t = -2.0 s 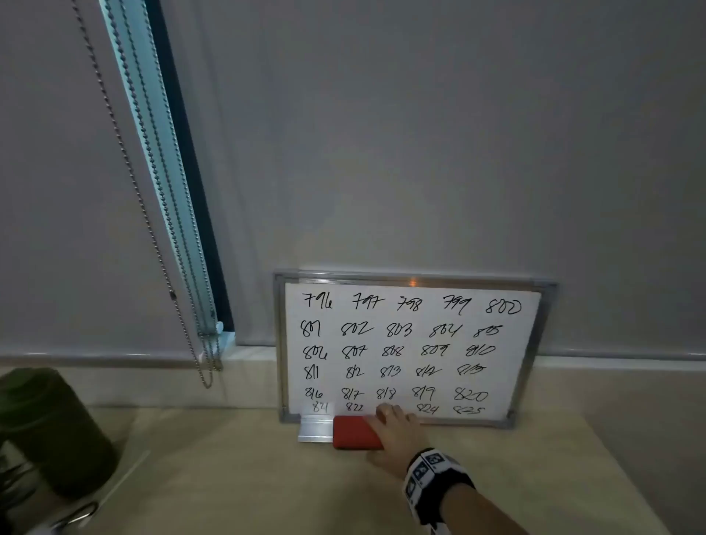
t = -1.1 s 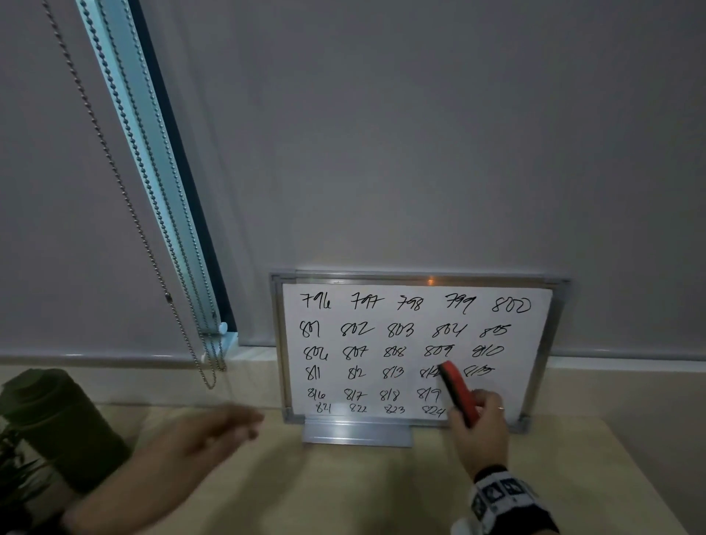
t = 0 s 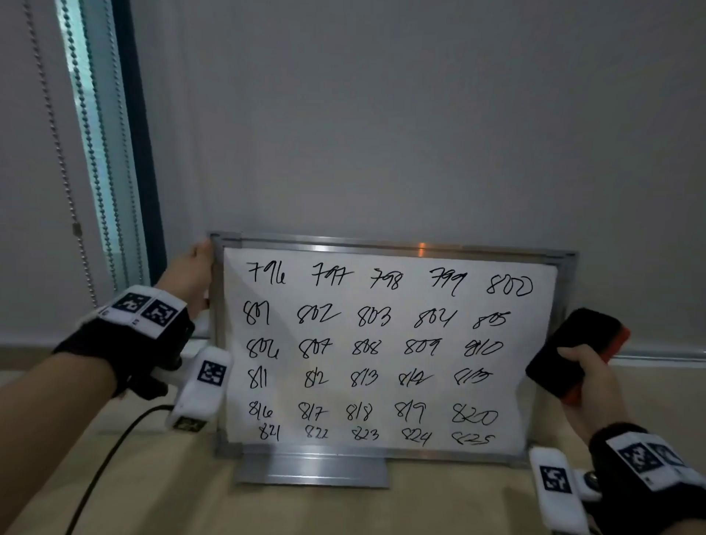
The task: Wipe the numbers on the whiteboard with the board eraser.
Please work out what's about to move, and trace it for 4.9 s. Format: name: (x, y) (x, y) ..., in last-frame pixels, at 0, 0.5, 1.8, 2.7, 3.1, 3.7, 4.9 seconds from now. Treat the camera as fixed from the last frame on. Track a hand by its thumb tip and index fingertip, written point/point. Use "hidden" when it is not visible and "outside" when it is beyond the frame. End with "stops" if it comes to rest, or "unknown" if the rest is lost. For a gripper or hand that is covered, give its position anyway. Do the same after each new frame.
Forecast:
red board eraser: (578, 354) outside (506, 408) (539, 409) (594, 394) (501, 472) (611, 407)
small metal-framed whiteboard: (384, 351) (407, 429) (405, 430) (404, 430) (404, 425) stops
left hand: (210, 236)/(224, 251) (124, 269)/(154, 295) (309, 253)/(309, 286) (306, 253)/(304, 302) (316, 252)/(309, 300) (308, 252)/(310, 293) (305, 256)/(308, 292)
right hand: (557, 348)/(558, 342) outside (456, 425)/(496, 348) (488, 424)/(544, 353) (533, 408)/(588, 339) (494, 499)/(481, 452) (561, 426)/(578, 350)

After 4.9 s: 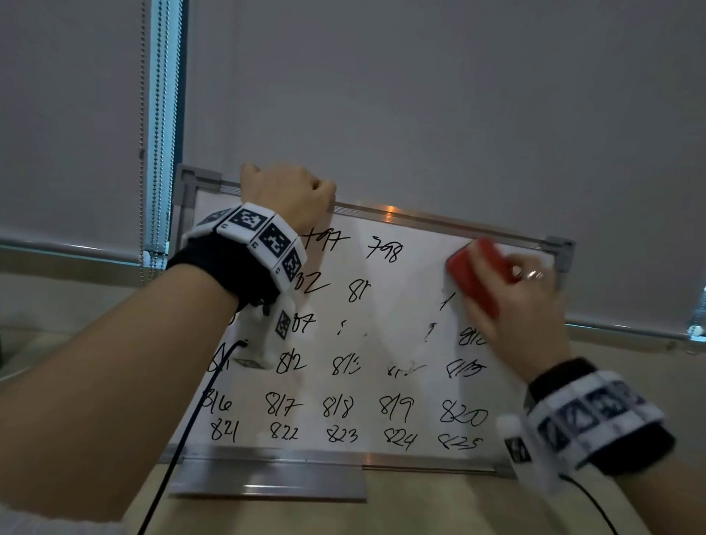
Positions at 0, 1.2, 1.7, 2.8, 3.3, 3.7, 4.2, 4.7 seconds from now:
red board eraser: (483, 278) (446, 388) (481, 383) (516, 281) (526, 296) (513, 354) (518, 357) (499, 391)
right hand: (459, 294)/(470, 247) (447, 409)/(425, 369) (483, 402)/(459, 362) (493, 308)/(508, 249) (506, 320)/(509, 266) (503, 375)/(493, 325) (505, 390)/(498, 329) (492, 422)/(474, 364)

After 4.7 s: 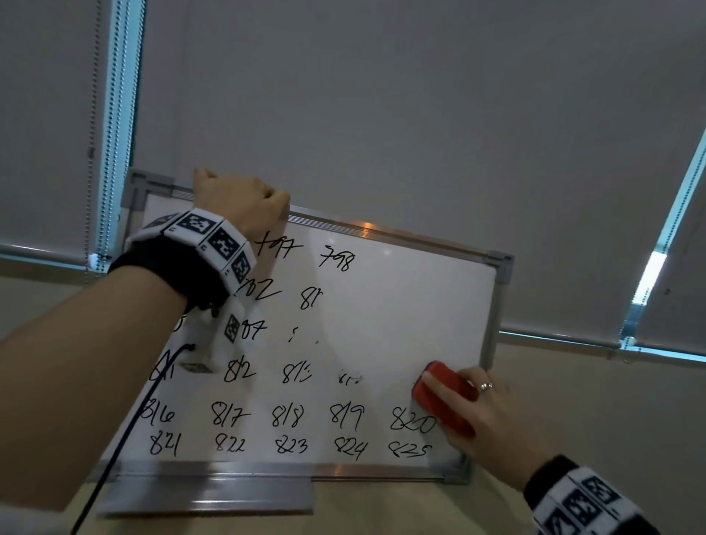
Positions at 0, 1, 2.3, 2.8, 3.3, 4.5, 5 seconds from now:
red board eraser: (448, 398) (437, 405) (440, 370) (443, 368) (441, 406) (433, 447) (439, 441)
right hand: (441, 430)/(424, 373) (438, 425)/(414, 382) (443, 387)/(416, 351) (449, 386)/(422, 352) (449, 422)/(416, 395) (445, 450)/(409, 447) (454, 458)/(412, 443)

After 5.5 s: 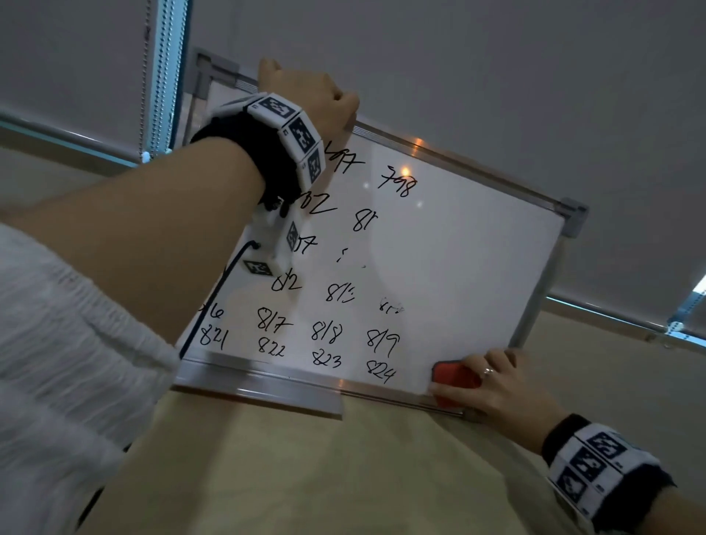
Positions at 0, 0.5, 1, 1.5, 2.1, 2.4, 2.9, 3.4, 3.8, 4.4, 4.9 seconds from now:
red board eraser: (457, 385) (440, 309) (442, 289) (436, 279) (403, 341) (426, 277) (435, 243) (438, 194) (411, 227) (415, 176) (407, 174)
right hand: (462, 383)/(433, 377) (434, 335)/(414, 293) (431, 304)/(418, 270) (417, 293)/(419, 254) (402, 338)/(381, 327) (414, 294)/(406, 259) (417, 262)/(418, 219) (425, 218)/(426, 173) (411, 246)/(388, 212) (415, 194)/(395, 157) (406, 194)/(390, 152)

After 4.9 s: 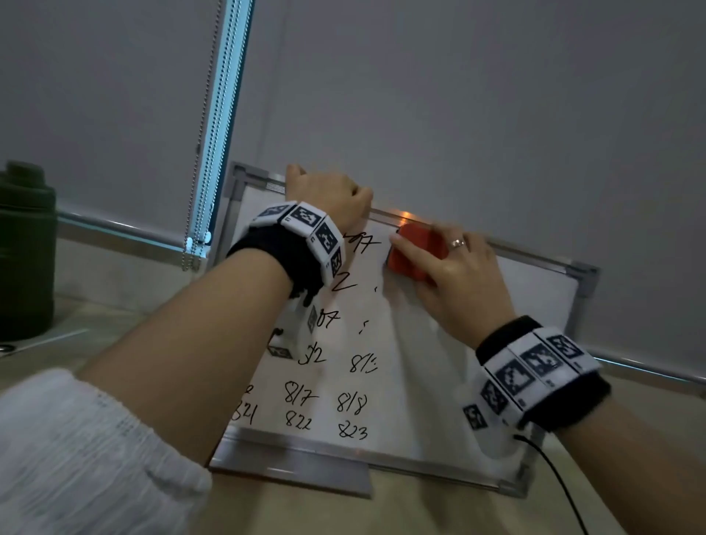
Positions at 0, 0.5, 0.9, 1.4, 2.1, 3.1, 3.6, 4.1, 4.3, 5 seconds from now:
red board eraser: (418, 252) (404, 268) (418, 269) (398, 370) (401, 341) (393, 328) (383, 329) (379, 324) (351, 429) (369, 390)
left hand: (363, 182)/(351, 212) (359, 183)/(350, 215) (358, 183)/(349, 211) (360, 183)/(349, 211) (359, 181)/(350, 210) (354, 182)/(340, 211) (357, 181)/(344, 212) (358, 183)/(347, 213) (354, 181)/(342, 210) (333, 177)/(317, 195)
right hand: (419, 270)/(401, 233) (400, 293)/(390, 249) (399, 288)/(398, 250) (400, 376)/(374, 363) (393, 356)/(382, 319) (380, 346)/(374, 308) (375, 347)/(364, 307) (368, 344)/(361, 303) (351, 455)/(326, 425) (386, 404)/(343, 389)

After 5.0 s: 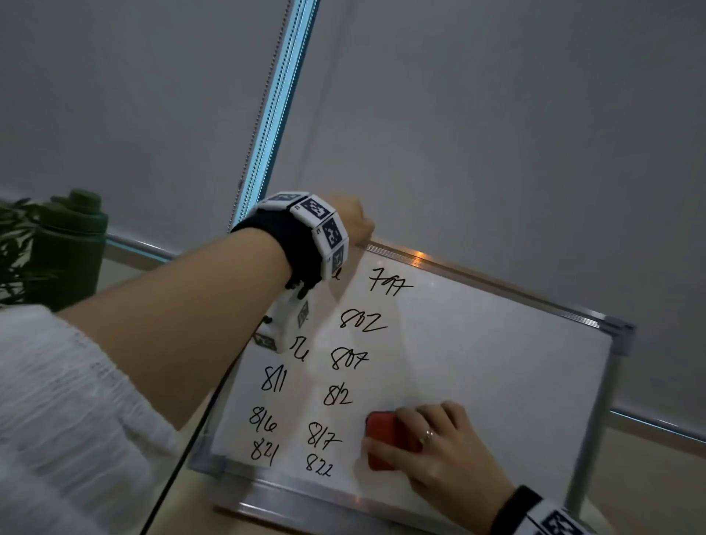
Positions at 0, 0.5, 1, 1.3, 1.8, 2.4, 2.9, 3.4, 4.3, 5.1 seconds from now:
red board eraser: (394, 441) (395, 357) (370, 368) (403, 292) (400, 285) (369, 389) (346, 359) (340, 402) (374, 380) (345, 464)
left hand: (369, 220)/(352, 236) (353, 209)/(332, 239) (353, 207)/(333, 241) (353, 207)/(335, 238) (353, 208)/(339, 238) (354, 208)/(339, 237) (350, 206)/(329, 238) (351, 207)/(329, 239) stops
right hand: (411, 458)/(368, 437) (379, 361)/(378, 330) (366, 369)/(351, 344) (384, 304)/(386, 267) (390, 303)/(387, 263) (371, 397)/(348, 372) (343, 374)/(328, 337) (343, 422)/(315, 388) (361, 392)/(357, 358) (339, 481)/(320, 464)

